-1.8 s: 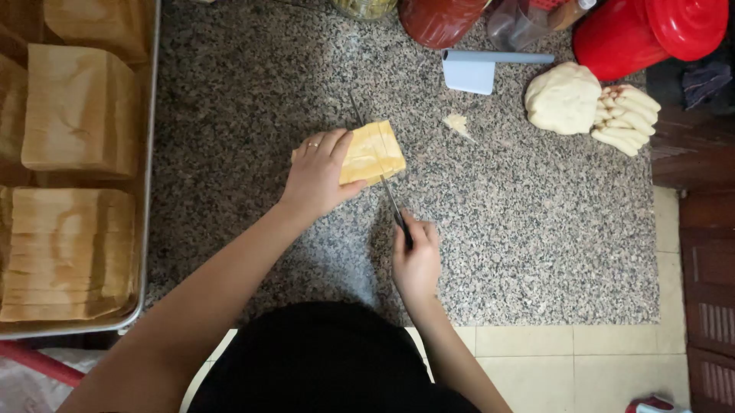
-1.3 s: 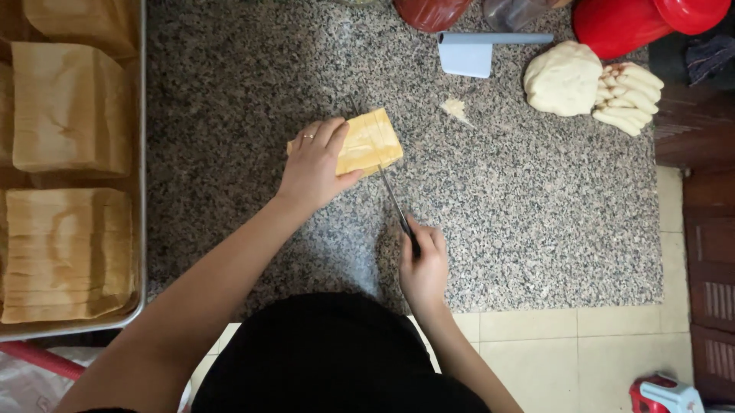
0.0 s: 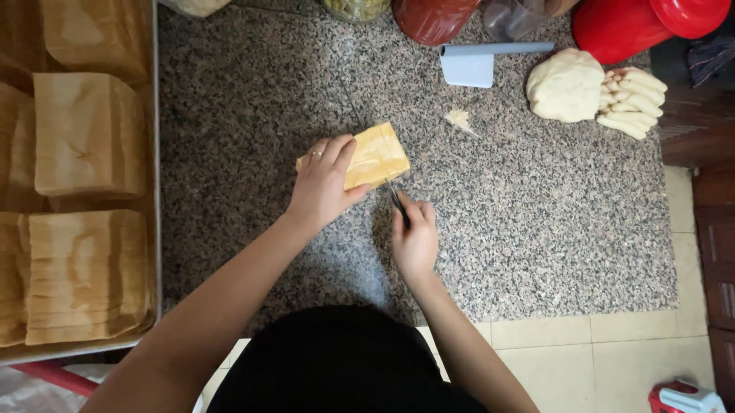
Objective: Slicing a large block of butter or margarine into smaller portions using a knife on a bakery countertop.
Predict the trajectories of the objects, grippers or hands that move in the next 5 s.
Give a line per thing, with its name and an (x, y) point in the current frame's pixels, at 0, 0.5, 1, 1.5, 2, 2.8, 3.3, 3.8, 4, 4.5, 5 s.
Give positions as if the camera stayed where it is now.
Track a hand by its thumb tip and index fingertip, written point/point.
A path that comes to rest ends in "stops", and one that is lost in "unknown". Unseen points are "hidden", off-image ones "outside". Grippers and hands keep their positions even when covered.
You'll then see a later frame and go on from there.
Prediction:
long knife with black handle: (377, 161) (398, 208) (378, 156) (393, 203) (379, 168) (375, 157) (386, 198) (381, 182) (391, 210) (372, 157) (386, 208)
left hand: (365, 190)/(353, 143) (364, 190)/(351, 143) (365, 189)/(352, 142) (361, 185)/(357, 148) (358, 185)/(359, 152) (358, 187)/(358, 153) (357, 188)/(358, 155) (356, 187)/(358, 155) (355, 190)/(358, 156) (355, 188)/(356, 157) (355, 196)/(359, 162)
right hand: (395, 209)/(398, 198) (417, 256)/(418, 241) (391, 202)/(393, 190) (410, 253)/(413, 238) (392, 215)/(396, 202) (388, 203)/(391, 189) (403, 248)/(407, 232) (394, 228)/(398, 214) (407, 259)/(409, 243) (385, 205)/(386, 191) (398, 257)/(403, 243)

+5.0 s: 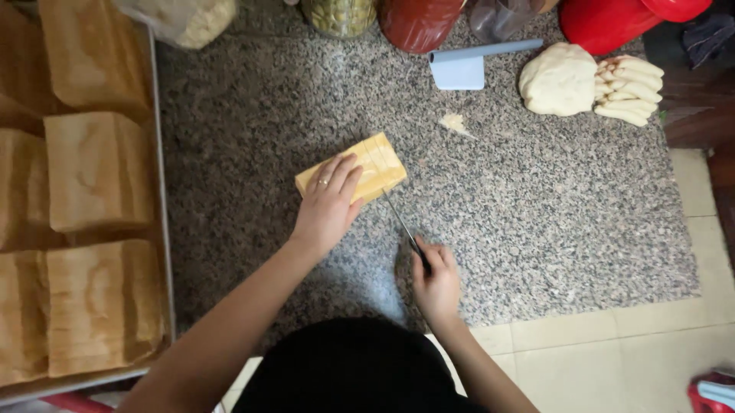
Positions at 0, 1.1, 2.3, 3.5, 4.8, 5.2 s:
long knife with black handle: (394, 209) (375, 177) (398, 223) (382, 201) (384, 202) (389, 214)
right hand: (413, 256)/(416, 242) (393, 221)/(393, 207) (417, 271)/(419, 258) (404, 252)/(406, 241) (406, 249)/(406, 233) (409, 265)/(407, 249)

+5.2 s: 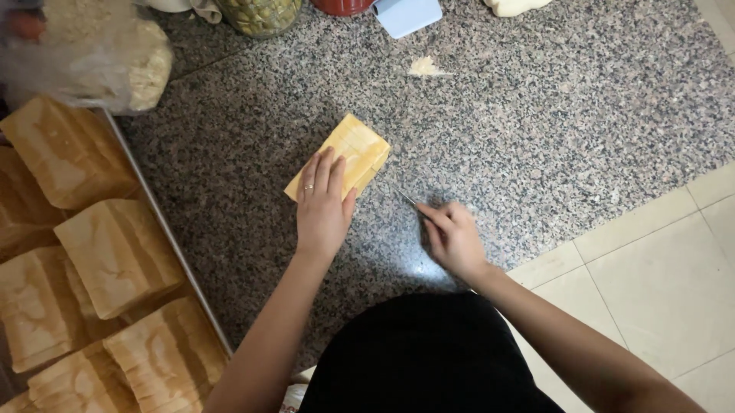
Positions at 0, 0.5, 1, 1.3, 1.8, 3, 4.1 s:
long knife with black handle: (386, 179) (364, 163) (373, 170) (350, 149) (384, 180) (377, 173) (353, 165)
left hand: (355, 190)/(342, 160) (354, 191)/(342, 160) (355, 192)/(343, 160) (354, 193)/(342, 162) (354, 191)/(343, 160) (351, 190)/(324, 158) (346, 198)/(334, 165)
right hand: (426, 222)/(417, 207) (407, 206)/(395, 190) (413, 211)/(403, 196) (390, 192)/(378, 175) (424, 220)/(415, 207) (419, 216)/(406, 199) (395, 206)/(381, 187)

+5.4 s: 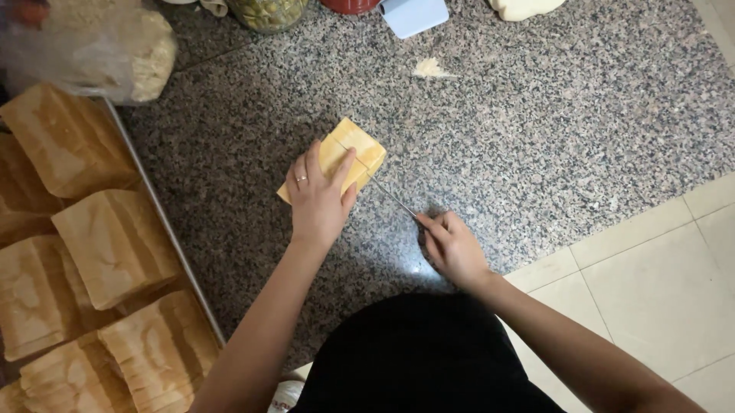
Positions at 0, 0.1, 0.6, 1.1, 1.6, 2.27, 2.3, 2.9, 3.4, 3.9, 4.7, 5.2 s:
long knife with black handle: (388, 194) (378, 185) (361, 168) (352, 156) (378, 179) (357, 166) (362, 171) (342, 151) (383, 190) (348, 156) (346, 157) (379, 186)
left hand: (354, 182)/(352, 151) (353, 183)/(352, 150) (353, 182)/(352, 149) (351, 184)/(350, 150) (352, 181)/(346, 147) (352, 187)/(344, 151) (351, 187)/(344, 151) (350, 184)/(342, 150) (350, 185)/(341, 149) (351, 183)/(339, 151) stops
right hand: (428, 236)/(418, 218) (416, 227)/(407, 209) (399, 211)/(389, 194) (389, 203)/(379, 183) (417, 224)/(407, 206) (395, 208)/(385, 194) (399, 212)/(389, 198) (380, 193)/(371, 180) (420, 229)/(411, 216) (385, 199)/(377, 185) (383, 200)/(374, 186) (419, 230)/(410, 215)

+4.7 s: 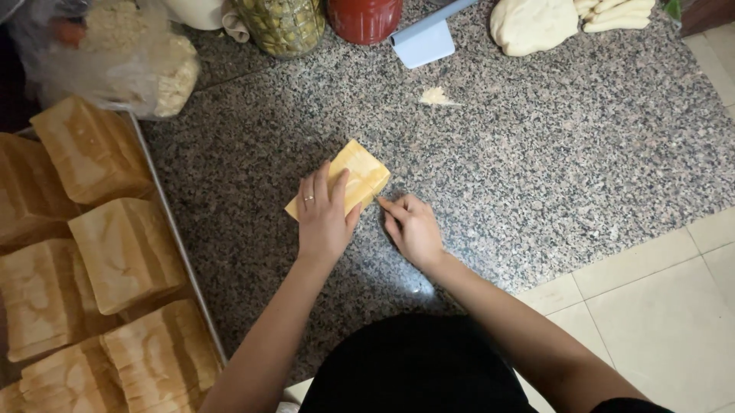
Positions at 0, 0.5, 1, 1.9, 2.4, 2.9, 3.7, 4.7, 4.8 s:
long knife with black handle: (354, 176) (385, 206) (368, 189) (422, 179) (423, 164) (424, 165) (365, 203) (350, 191) (336, 178)
left hand: (359, 206)/(345, 173) (359, 206)/(345, 173) (357, 203)/(342, 171) (362, 214)/(338, 174) (364, 211)/(339, 169) (363, 212)/(339, 168) (360, 216)/(330, 176) stops
right hand: (388, 219)/(379, 205) (422, 251)/(413, 236) (400, 234)/(392, 219) (445, 224)/(442, 207) (444, 210)/(441, 195) (442, 213)/(442, 196) (401, 246)/(392, 229) (389, 236)/(381, 221) (374, 225)/(368, 211)

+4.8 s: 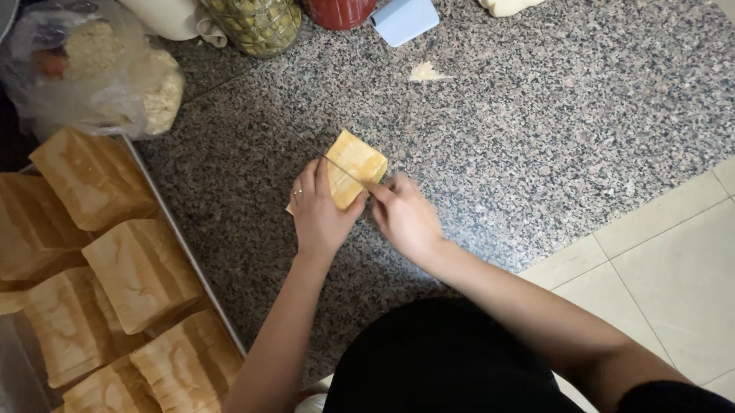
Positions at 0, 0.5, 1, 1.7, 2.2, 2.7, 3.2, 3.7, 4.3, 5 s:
long knife with black handle: (331, 162) (352, 177) (358, 182) (371, 190) (323, 162) (380, 198) (336, 172) (376, 199) (360, 188) (336, 173)
left hand: (363, 199)/(326, 162) (359, 198)/(323, 163) (361, 199)/(325, 162) (357, 198)/(319, 163) (357, 201)/(320, 165) (360, 202)/(321, 167) (359, 205)/(321, 167) (355, 202)/(335, 167) (351, 202)/(342, 171) (351, 203)/(347, 174)
right hand: (377, 205)/(369, 191) (402, 227)/(393, 211) (405, 228)/(395, 211) (422, 234)/(410, 217) (363, 200)/(359, 185) (430, 244)/(420, 227) (378, 210)/(373, 196) (425, 242)/(414, 227) (409, 228)/(398, 214) (377, 211)/(371, 197)

